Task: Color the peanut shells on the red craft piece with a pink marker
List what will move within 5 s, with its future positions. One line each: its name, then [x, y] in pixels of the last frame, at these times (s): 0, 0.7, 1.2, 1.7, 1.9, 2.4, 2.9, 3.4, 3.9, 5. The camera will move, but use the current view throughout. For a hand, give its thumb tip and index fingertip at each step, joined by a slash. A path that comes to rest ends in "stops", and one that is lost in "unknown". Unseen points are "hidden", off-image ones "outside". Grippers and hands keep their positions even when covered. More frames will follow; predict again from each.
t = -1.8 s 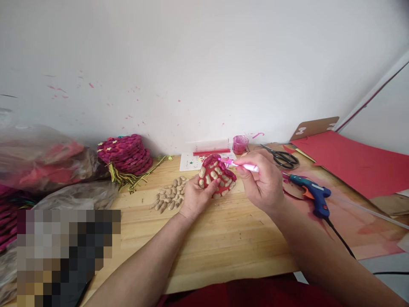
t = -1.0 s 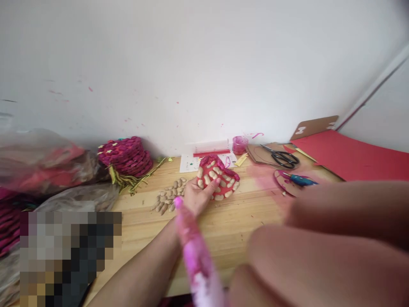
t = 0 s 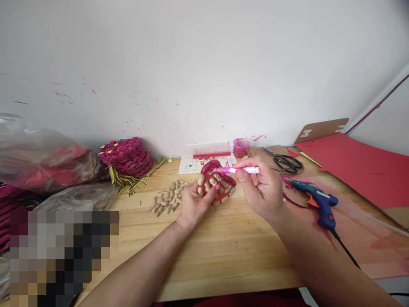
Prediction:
pink and white marker: [238, 170] [238, 167] [236, 174] [232, 177] [239, 173] [231, 176] [243, 168] [239, 169] [238, 170] [237, 167]

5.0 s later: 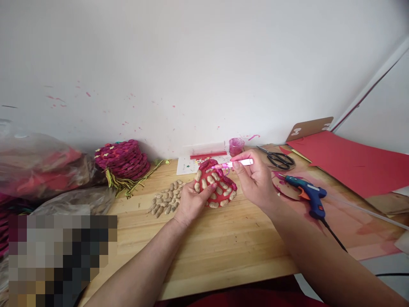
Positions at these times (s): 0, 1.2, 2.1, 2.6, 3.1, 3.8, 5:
red craft piece with peanut shells: [215, 184] [218, 184] [220, 188] [222, 191] stops

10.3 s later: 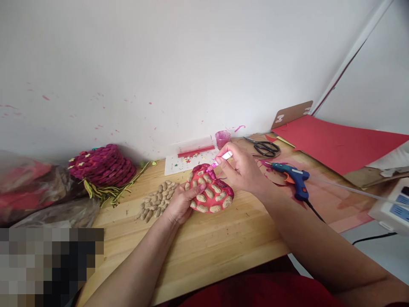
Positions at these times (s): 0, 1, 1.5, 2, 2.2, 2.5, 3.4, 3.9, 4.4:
pink and white marker: [219, 161] [221, 160] [219, 162] [218, 163] [218, 164] [219, 161] [213, 166] [210, 167] [224, 149]
red craft piece with peanut shells: [210, 189] [209, 189] [210, 188] [208, 186] [208, 185] [208, 186] [205, 184] [204, 183] [203, 181]
left hand: [209, 185]/[206, 184] [209, 185]/[207, 181] [212, 188]/[207, 183] [210, 186]/[206, 182] [209, 185]/[206, 183] [209, 185]/[206, 183] [208, 182]/[206, 183] [207, 181]/[205, 182] [204, 178]/[202, 179]
right hand: [219, 159]/[219, 161] [220, 156]/[222, 159] [219, 160]/[220, 162] [216, 161]/[217, 164] [217, 162]/[218, 164] [218, 160]/[220, 161] [211, 166]/[211, 168] [211, 166]/[210, 168] [226, 148]/[226, 148]

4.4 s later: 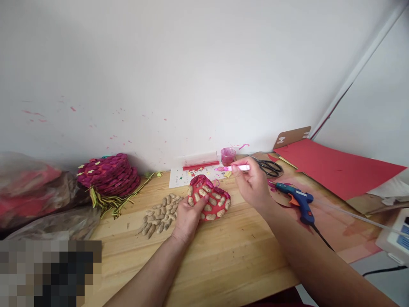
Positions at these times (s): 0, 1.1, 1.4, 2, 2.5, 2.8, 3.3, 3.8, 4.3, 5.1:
pink and white marker: [233, 168] [230, 149] [230, 149] [246, 147] [219, 181] [218, 186] [217, 189] [217, 189] [218, 190] [221, 185]
left hand: [212, 195]/[208, 196] [214, 193]/[206, 206] [213, 193]/[206, 206] [212, 192]/[206, 207] [214, 194]/[209, 208] [215, 195]/[208, 209] [214, 196]/[208, 209] [214, 197]/[207, 210] [213, 196]/[208, 208] [213, 195]/[208, 205]
right hand: [234, 167]/[235, 168] [226, 152]/[228, 153] [225, 151]/[228, 152] [245, 143]/[245, 146] [219, 180]/[219, 180] [217, 186]/[217, 187] [217, 190]/[215, 190] [216, 190]/[215, 190] [217, 190]/[216, 191] [219, 186]/[218, 187]

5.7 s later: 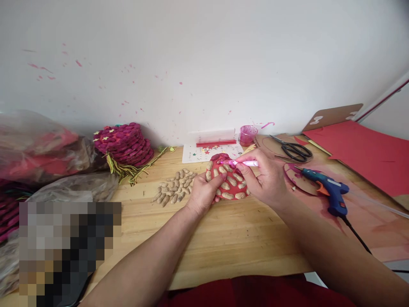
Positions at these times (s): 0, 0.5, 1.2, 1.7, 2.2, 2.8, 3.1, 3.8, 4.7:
pink and white marker: [240, 163] [243, 160] [241, 163] [242, 163] [242, 163] [242, 162] [247, 160] [255, 154] [278, 126]
right hand: [239, 163]/[238, 163] [241, 161]/[240, 162] [240, 163]/[238, 164] [240, 164]/[239, 163] [242, 164]/[241, 165] [243, 163]/[243, 163] [248, 159]/[247, 159] [253, 154]/[254, 153] [275, 120]/[277, 122]

